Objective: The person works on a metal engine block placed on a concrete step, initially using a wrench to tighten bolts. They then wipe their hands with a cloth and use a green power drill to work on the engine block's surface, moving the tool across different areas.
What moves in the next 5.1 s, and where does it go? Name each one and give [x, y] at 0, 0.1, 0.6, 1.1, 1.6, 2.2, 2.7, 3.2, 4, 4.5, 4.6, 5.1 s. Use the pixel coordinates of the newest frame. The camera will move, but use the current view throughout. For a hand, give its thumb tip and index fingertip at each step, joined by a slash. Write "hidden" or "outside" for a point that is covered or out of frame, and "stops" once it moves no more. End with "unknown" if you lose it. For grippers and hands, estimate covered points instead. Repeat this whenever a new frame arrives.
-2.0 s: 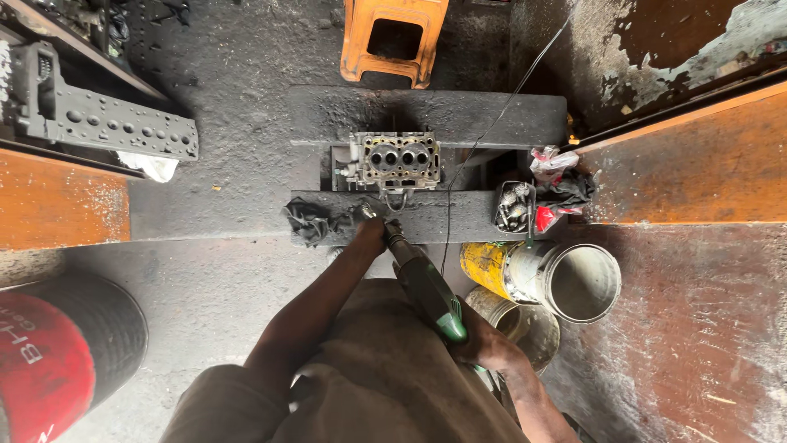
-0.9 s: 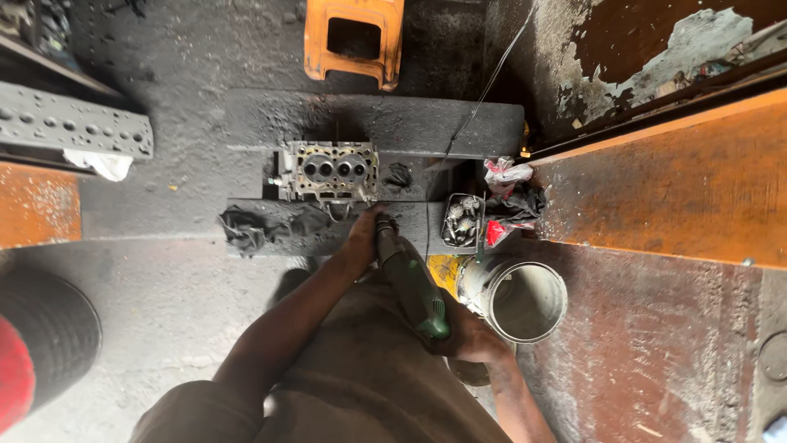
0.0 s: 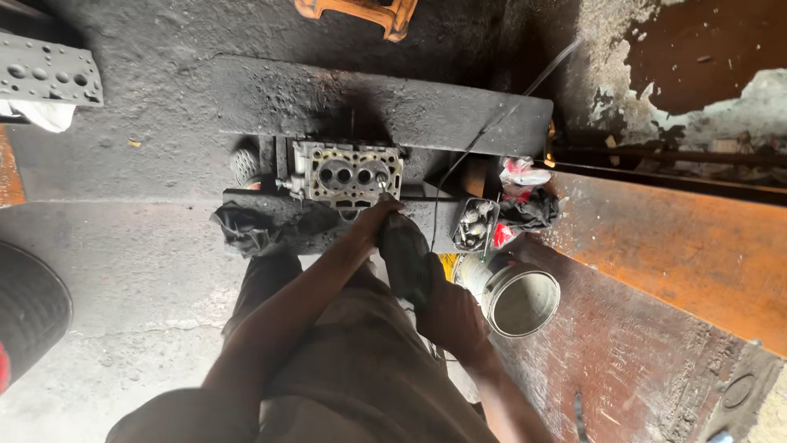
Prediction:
green power drill: [405, 252] [398, 236] [442, 99] [499, 215] [487, 246] [434, 179] [399, 90] [393, 115] [491, 231] [497, 209] [487, 195] [391, 232]
left hand: [395, 203]/[397, 208] [378, 190]/[387, 200] [299, 206]/[309, 209] [384, 209]/[388, 215] [410, 212]/[416, 216] [311, 229]/[303, 220] [255, 260]/[261, 268] [257, 250]/[251, 253] [293, 235]/[275, 232] [312, 184]/[290, 180] [317, 165]/[290, 154] [323, 142]/[307, 130]
right hand: [424, 301]/[437, 255] [408, 275]/[429, 227] [459, 111]/[468, 104] [512, 235]/[510, 234] [490, 279]/[486, 265] [462, 212]/[456, 175] [418, 95]/[421, 94] [421, 129]/[424, 122] [497, 260]/[492, 250] [507, 244]/[510, 227] [501, 234]/[505, 209] [401, 282]/[421, 235]

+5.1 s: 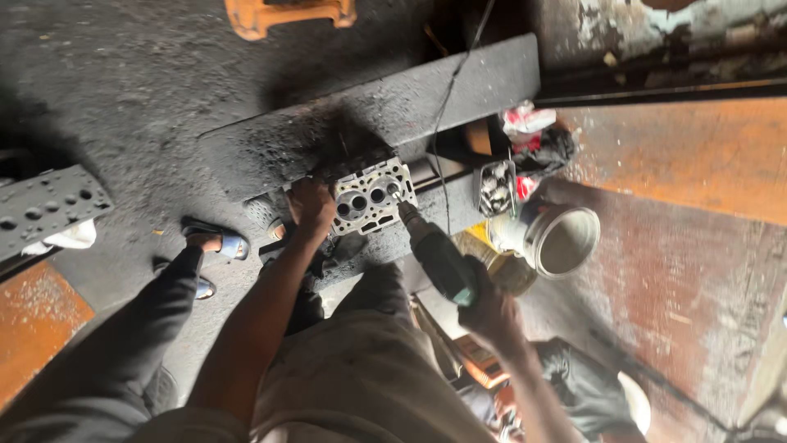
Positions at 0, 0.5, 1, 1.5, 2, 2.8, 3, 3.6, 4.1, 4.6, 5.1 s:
green power drill: [440, 258] [390, 269] [418, 245] [423, 223] [450, 250] [449, 325] [453, 306] [444, 281] [460, 291] [436, 283] [433, 281]
left hand: [336, 182]/[317, 175] [328, 187]/[304, 184] [330, 185]/[306, 180] [330, 184]/[305, 178] [351, 214]/[351, 217] [417, 251]/[414, 255] [430, 236]/[422, 238] [425, 230]/[419, 231] [434, 240]/[425, 241] [418, 230]/[415, 234] [410, 229]/[410, 230]
right hand: [466, 301]/[469, 252] [400, 320]/[416, 274] [449, 296]/[447, 237] [455, 265]/[442, 214] [483, 292]/[469, 230] [499, 366]/[481, 315] [498, 346]/[483, 302] [479, 324]/[481, 273] [502, 336]/[496, 288] [466, 333]/[464, 286] [472, 320]/[464, 288]

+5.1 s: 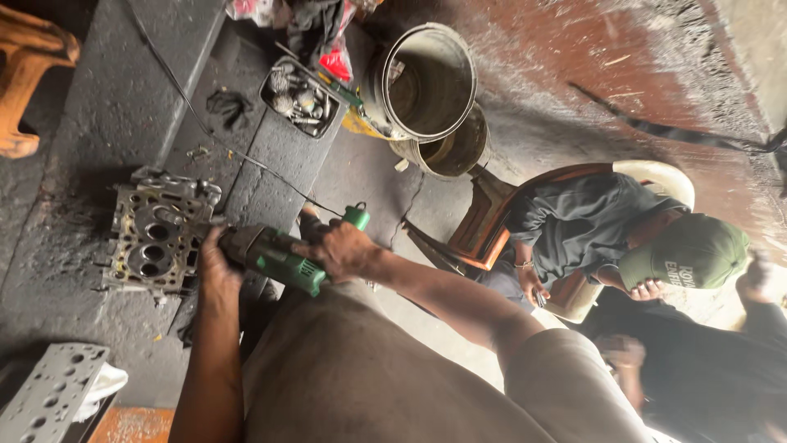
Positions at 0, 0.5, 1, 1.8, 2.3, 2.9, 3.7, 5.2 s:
green power drill: [275, 257] [264, 276] [101, 339] outside outside outside [180, 157] [284, 245]
left hand: [222, 224]/[232, 221] [221, 238]/[231, 233] [124, 312]/[153, 292] [93, 369]/[111, 352] [116, 346]/[138, 328] [148, 363]/[156, 355] [136, 305]/[150, 296] [218, 222]/[236, 212]
right hand: [327, 270]/[295, 247] [304, 286]/[266, 272] [127, 357]/[103, 310] outside outside outside/[2, 337] [175, 130]/[186, 132] [328, 248]/[300, 230]

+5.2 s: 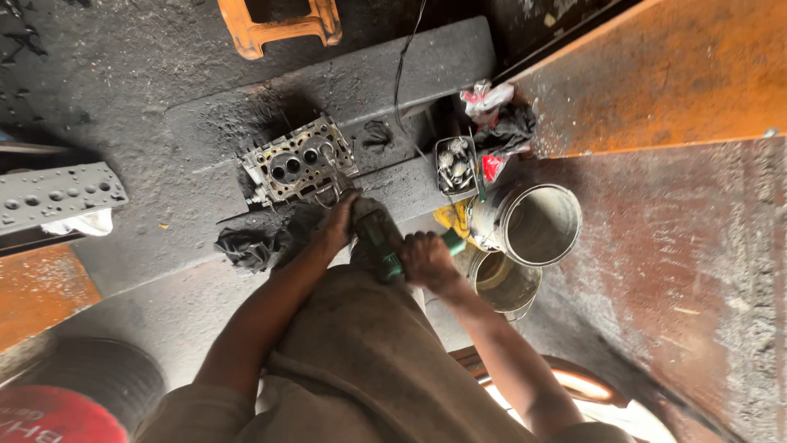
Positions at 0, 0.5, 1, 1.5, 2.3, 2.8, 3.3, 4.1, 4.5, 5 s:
green power drill: [378, 237] [365, 228] [306, 169] [255, 47] [190, 172] [199, 113] [343, 63] [344, 149] [365, 169] [381, 265]
left hand: [356, 187]/[366, 192] [343, 199]/[358, 195] [306, 184]/[323, 175] [271, 196]/[284, 201] [252, 221]/[236, 200] [247, 232]/[229, 217] [226, 218]/[239, 216] [257, 193]/[266, 195] [301, 191]/[314, 198] [370, 198]/[369, 202]
right hand: [406, 264]/[399, 237] [370, 265]/[382, 209] [320, 200]/[320, 148] [248, 36]/[279, 35] [199, 182]/[218, 174] [187, 126]/[216, 116] [340, 27]/[370, 33] [376, 180]/[366, 146] [372, 208]/[378, 171] [396, 304]/[377, 260]

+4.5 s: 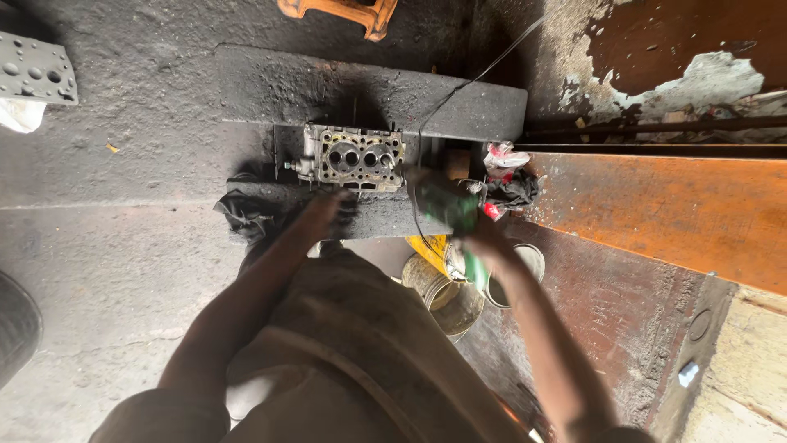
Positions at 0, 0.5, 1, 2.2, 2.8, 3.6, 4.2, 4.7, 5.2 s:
green power drill: [445, 203] [412, 284] [414, 268] [418, 216] [397, 227] [459, 221] [453, 215] [462, 230] [408, 228]
left hand: [350, 189]/[356, 199] [405, 216]/[398, 218] [414, 212]/[410, 211] [409, 181]/[408, 184] [397, 187]/[399, 193] [432, 176]/[448, 189] [428, 173]/[433, 183] [429, 189]/[426, 197] [381, 183]/[389, 191]
right hand: [446, 240]/[452, 207] [434, 326]/[431, 284] [429, 301]/[448, 256] [437, 244]/[448, 209] [406, 258]/[436, 210] [466, 259]/[468, 232] [465, 247]/[460, 224] [480, 267]/[468, 245] [427, 264]/[429, 220]

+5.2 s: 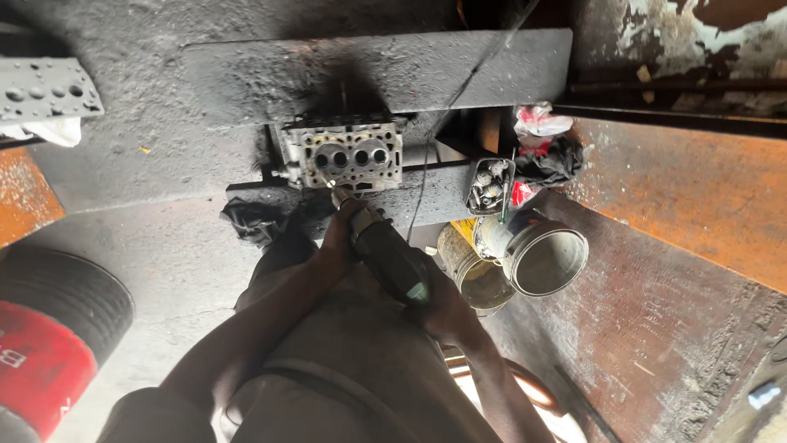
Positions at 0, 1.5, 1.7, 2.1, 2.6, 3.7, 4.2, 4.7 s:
green power drill: [389, 256] [422, 220] [421, 232] [380, 265] [286, 219] [317, 241] [303, 260] [326, 269]
left hand: [361, 202]/[372, 208] [382, 177]/[391, 186] [377, 189]/[385, 195] [358, 211]/[365, 211] [285, 193]/[300, 192] [323, 190]/[330, 198] [302, 206]/[293, 223] [330, 211]/[334, 221]
right hand: [406, 304]/[410, 249] [432, 264]/[430, 249] [432, 275]/[423, 252] [396, 309]/[409, 255] [304, 265]/[309, 220] [321, 299]/[340, 237] [311, 318]/[337, 255] [329, 329]/[352, 267]

